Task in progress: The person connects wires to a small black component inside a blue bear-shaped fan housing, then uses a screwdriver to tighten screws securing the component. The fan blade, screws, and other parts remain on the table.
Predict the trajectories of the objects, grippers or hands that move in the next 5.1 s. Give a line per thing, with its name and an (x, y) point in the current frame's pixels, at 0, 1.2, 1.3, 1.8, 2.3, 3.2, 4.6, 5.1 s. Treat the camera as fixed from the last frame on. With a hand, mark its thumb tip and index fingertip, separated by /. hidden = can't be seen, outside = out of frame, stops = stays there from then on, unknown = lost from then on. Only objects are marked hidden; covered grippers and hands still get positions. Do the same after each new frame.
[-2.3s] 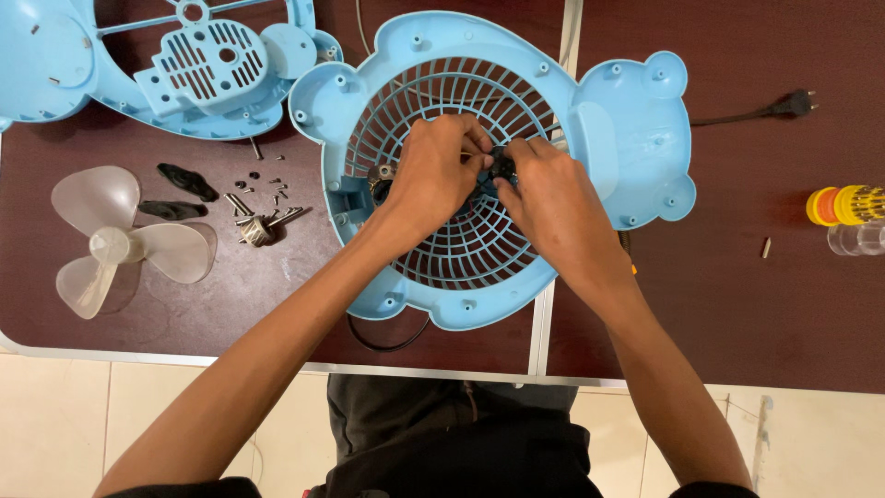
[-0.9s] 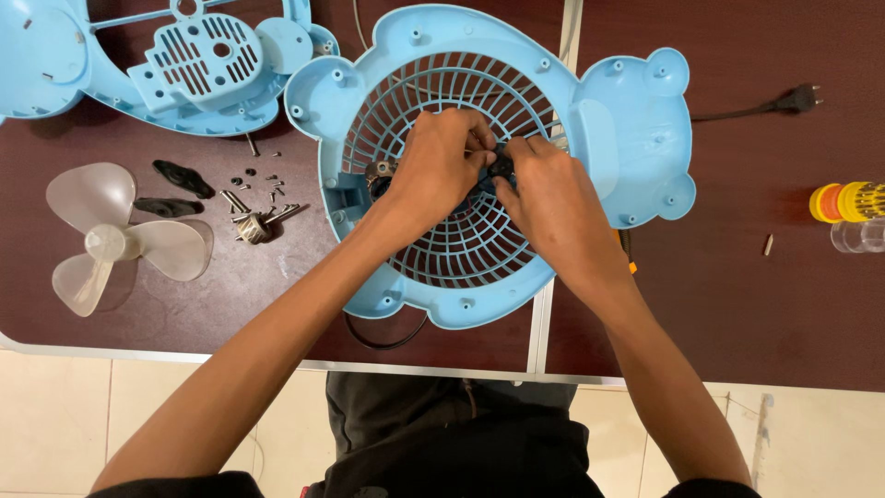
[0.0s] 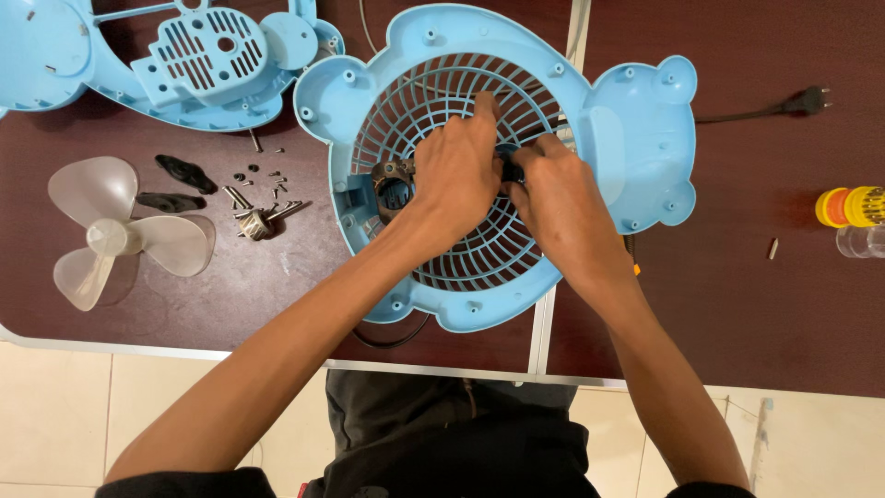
metal motor stator with coil: (396, 187) (396, 187) (396, 187) (396, 187) (396, 187) (443, 194) stops
left hand: (486, 164)/(484, 119) (490, 175)/(494, 115) (489, 177)/(497, 111) (473, 185)/(499, 140) (473, 182)/(499, 136) (442, 169)/(445, 152) (443, 170)/(440, 162) (443, 174)/(439, 160)
right hand: (514, 191)/(512, 170) (517, 186)/(520, 172) (515, 187)/(519, 176) (519, 186)/(517, 173) (513, 184)/(518, 172) (499, 182)/(511, 166) (487, 178)/(501, 164) (489, 174)/(503, 161)

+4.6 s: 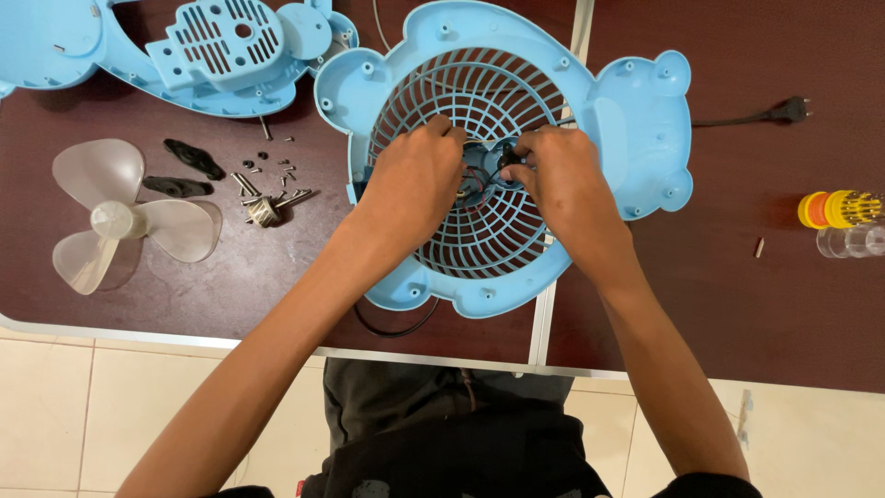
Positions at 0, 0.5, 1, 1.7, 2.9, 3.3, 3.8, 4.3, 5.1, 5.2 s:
blue bear-shaped fan housing with round grille: (491, 158) (492, 155) (492, 157) (538, 173) stops
orange and black screwdriver: (638, 256) (638, 256) (638, 256) (638, 256) (638, 256) (638, 256) (638, 256) (612, 228) (754, 168) (694, 146)
small black wired component: (510, 156) (510, 156) (509, 155) (520, 140) hidden (553, 184) stops
metal motor stator with coil: (458, 187) (459, 184) (459, 185) (500, 203) stops
left hand: (455, 164)/(453, 156) (455, 167)/(451, 154) (457, 164)/(452, 151) (389, 139)/(390, 117) (355, 154)/(347, 140) (527, 148)/(526, 130) (586, 167)/(580, 151) (593, 151)/(595, 142) (574, 143)/(570, 129) (554, 146)/(553, 135)
right hand: (499, 172)/(513, 158) (501, 167)/(515, 156) (498, 167)/(510, 154) (495, 151)/(506, 131) (387, 154)/(384, 133) (551, 138)/(547, 116) (666, 199)/(671, 184) (594, 240)/(621, 219) (720, 168)/(758, 127) (667, 154)/(702, 103)

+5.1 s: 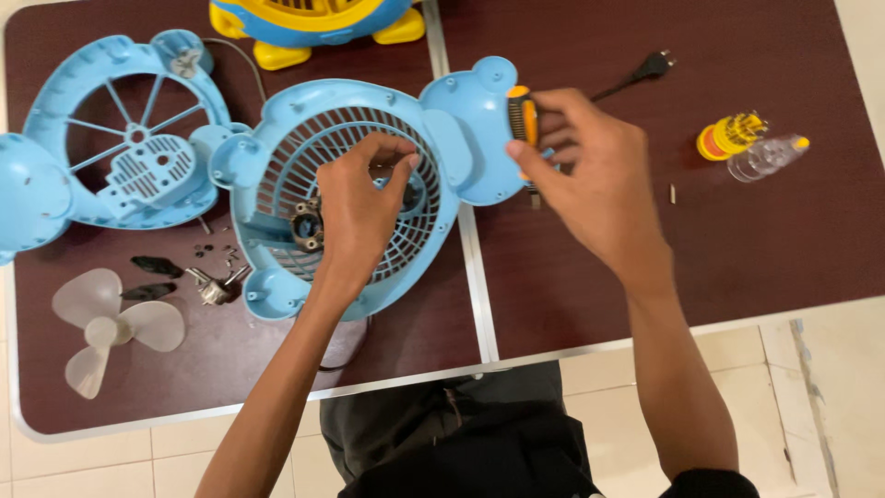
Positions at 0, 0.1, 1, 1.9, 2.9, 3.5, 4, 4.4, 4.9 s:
blue bear-shaped fan housing with round grille: (366, 190) (366, 190) (366, 190) (366, 190) (366, 190) (321, 192) (326, 194) stops
orange and black screwdriver: (524, 136) (475, 133) (390, 126) (398, 163) (385, 169) (379, 164) (380, 163) stops
small black wired component: (411, 195) (411, 195) (411, 195) (383, 197) stops
left hand: (413, 159)/(408, 149) (400, 167)/(397, 158) (371, 153)/(369, 144) (393, 203)/(379, 169) (389, 205)/(386, 185) (385, 202)/(379, 183) (385, 202)/(381, 195) (381, 206)/(379, 200) (377, 209)/(381, 199)
right hand: (507, 143)/(523, 102) (465, 146)/(478, 98) (379, 145)/(380, 145) (388, 173)/(391, 168) (398, 184)/(402, 175) (395, 177)/(394, 167) (388, 176)/(381, 146) (397, 175)/(388, 138) (399, 176)/(386, 137)

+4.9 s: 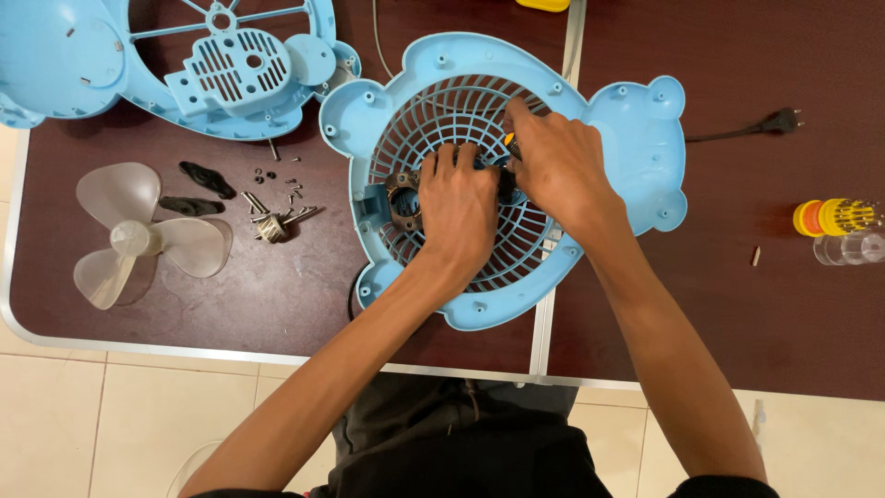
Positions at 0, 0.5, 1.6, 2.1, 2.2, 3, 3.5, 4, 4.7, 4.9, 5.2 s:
orange and black screwdriver: (512, 144) (510, 144) (510, 143) (509, 141) (510, 141) (534, 130) (545, 132) (547, 143) (535, 142) (538, 141) (529, 153)
left hand: (482, 195)/(489, 186) (482, 193)/(489, 183) (495, 191)/(488, 173) (493, 187)/(488, 176) (494, 186)/(489, 176) (493, 185)/(486, 172) (491, 186)/(482, 169) stops
right hand: (513, 166)/(516, 120) (511, 165)/(516, 125) (510, 164)/(511, 132) (509, 165)/(519, 150) (510, 165)/(519, 150) (495, 125)/(513, 134) (498, 121)/(529, 122) (506, 143)/(532, 134) (496, 146)/(520, 135) (498, 143)/(523, 134) (504, 161)/(527, 135)

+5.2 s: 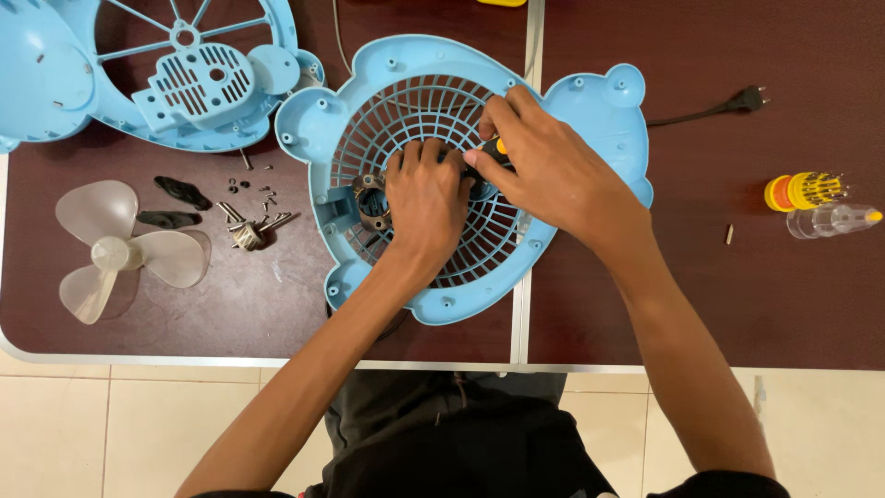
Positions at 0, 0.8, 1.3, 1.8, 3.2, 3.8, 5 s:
right hand: (471, 160)/(493, 133) (502, 161)/(501, 122) (473, 163)/(500, 143) (492, 162)/(527, 149) (518, 158)/(503, 134) (506, 164)/(515, 129) (489, 164)/(501, 138)

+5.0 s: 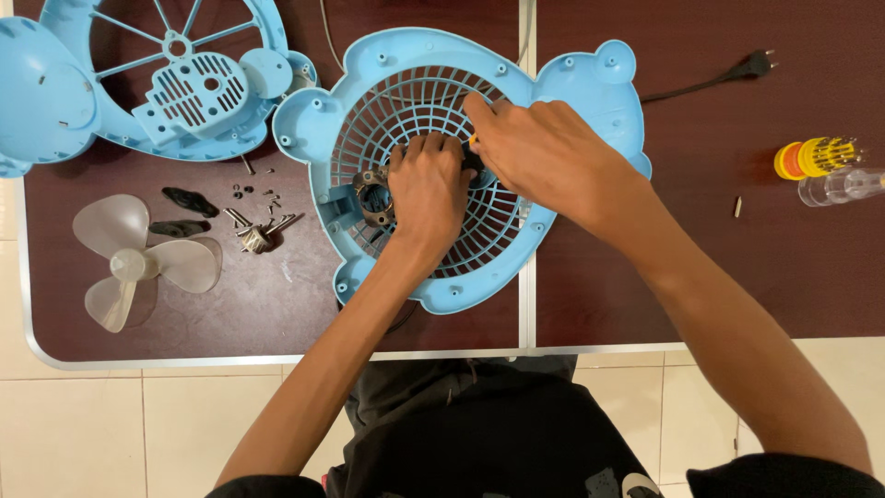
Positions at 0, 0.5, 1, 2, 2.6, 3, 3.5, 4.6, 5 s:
left hand: (468, 174)/(455, 158) (468, 175)/(454, 161) (465, 175)/(451, 161) (463, 173)/(456, 139) stops
right hand: (481, 149)/(492, 122) (497, 147)/(507, 111) (492, 152)/(518, 111) (494, 141)/(497, 118) (484, 153)/(494, 126) (464, 147)/(504, 128) (472, 146)/(487, 123) (480, 146)/(485, 96) (510, 160)/(489, 126)

